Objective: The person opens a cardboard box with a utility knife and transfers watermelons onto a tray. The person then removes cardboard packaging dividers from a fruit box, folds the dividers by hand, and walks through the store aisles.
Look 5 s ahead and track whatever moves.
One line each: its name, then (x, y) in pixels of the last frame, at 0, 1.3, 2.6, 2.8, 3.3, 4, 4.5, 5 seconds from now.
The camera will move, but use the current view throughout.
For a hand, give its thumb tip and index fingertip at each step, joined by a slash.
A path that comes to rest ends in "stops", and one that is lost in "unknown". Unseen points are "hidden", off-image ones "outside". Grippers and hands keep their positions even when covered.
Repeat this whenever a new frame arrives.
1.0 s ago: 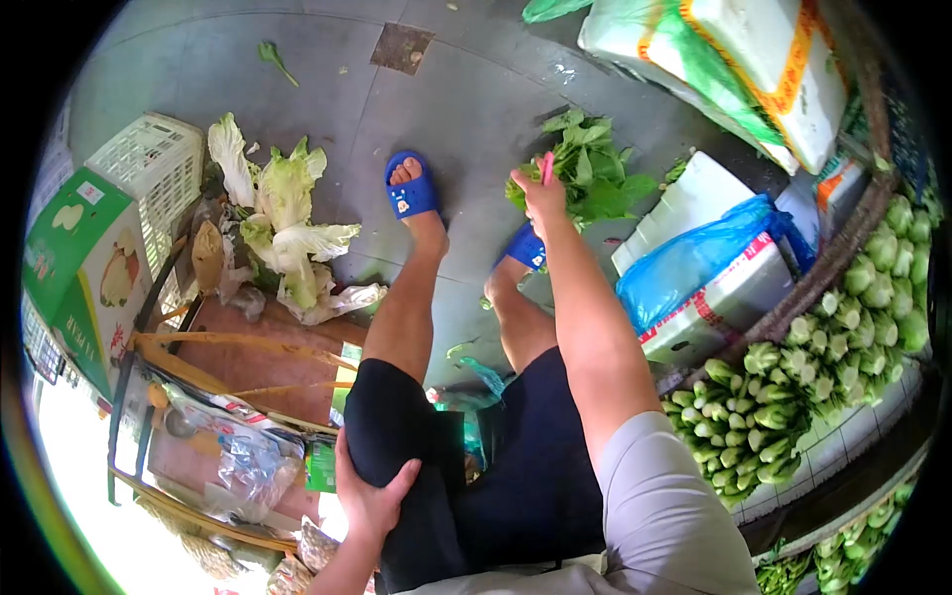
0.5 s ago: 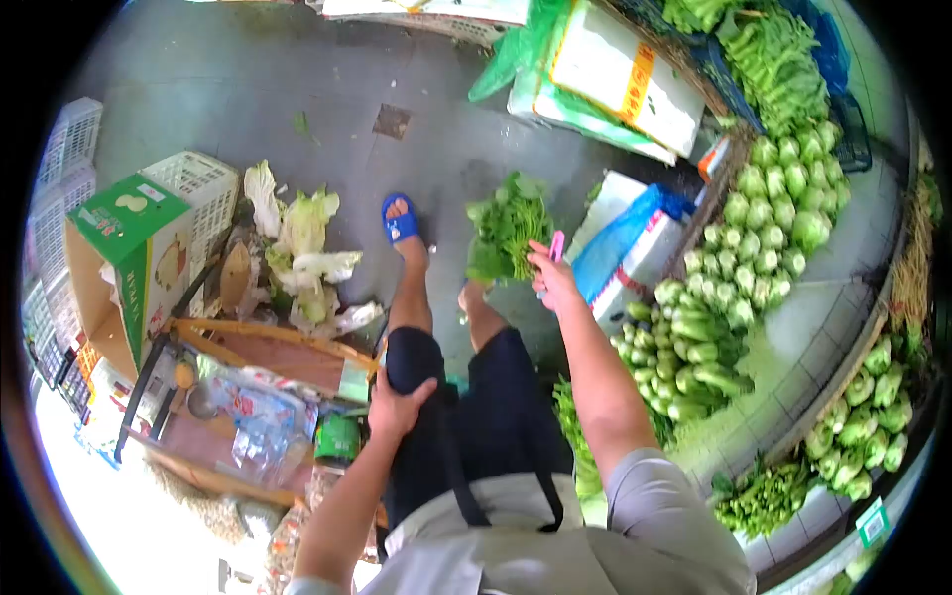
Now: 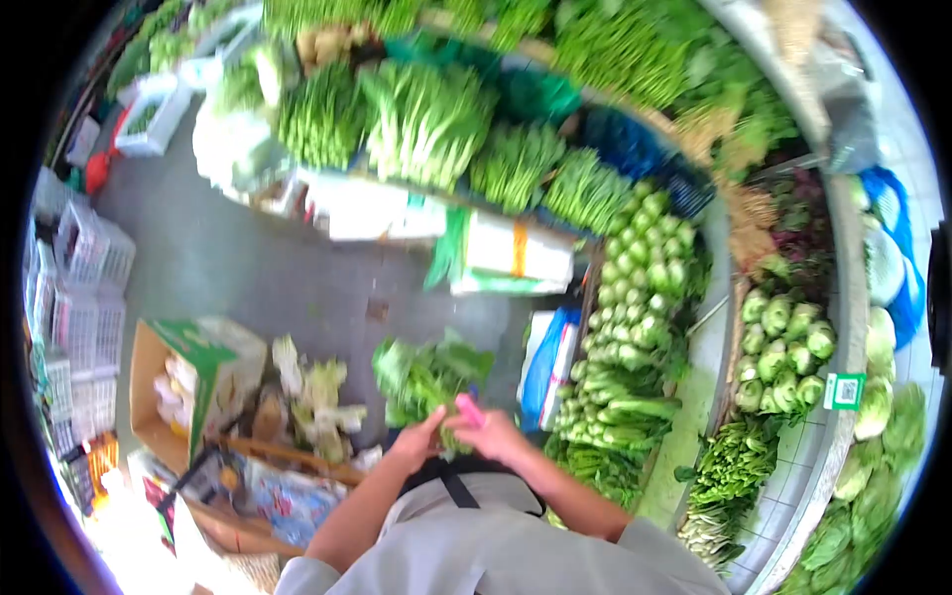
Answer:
bunch of leafy greens: (428, 384) (582, 97) (483, 170) (483, 170) hidden hidden hidden hidden
pink utility knife: (470, 409) (605, 108) (450, 191) (374, 221) (222, 177) (133, 157) (110, 120) (98, 97)
left hand: (438, 416)/(444, 428) (361, 437)/(358, 446) (122, 380)/(126, 377) unknown
right hand: (458, 433)/(454, 423) (581, 103)/(587, 119) (440, 207)/(454, 214) (369, 242)/(378, 235) (209, 230)/(222, 229) (129, 166)/(136, 164) (91, 168)/(95, 168) (95, 103)/(98, 103)

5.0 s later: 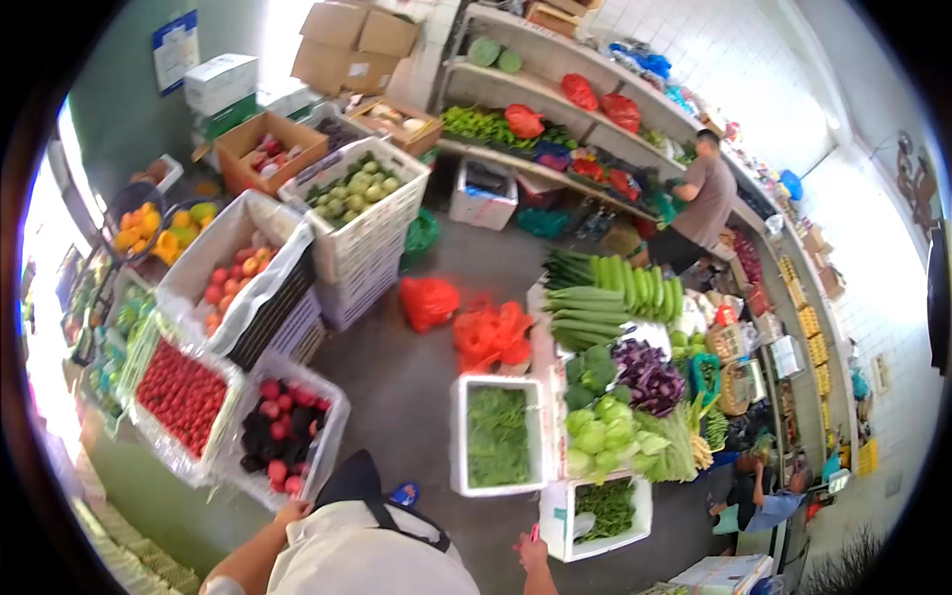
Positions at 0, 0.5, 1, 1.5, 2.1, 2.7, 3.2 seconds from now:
pink utility knife: (534, 533) (483, 429) (500, 355) (561, 222) (561, 241) (594, 179) (631, 203)
left hand: (314, 509)/(311, 509) (370, 350)/(366, 351) (417, 240)/(413, 241) (417, 216)/(407, 220) (476, 165)/(472, 166) (532, 135)/(529, 138) (565, 138)/(562, 139)
right hand: (522, 535)/(520, 540) (480, 422)/(478, 429) (489, 349)/(488, 364) (555, 218)/(550, 225) (554, 234)/(551, 239) (589, 175)/(586, 177) (629, 199)/(626, 202)

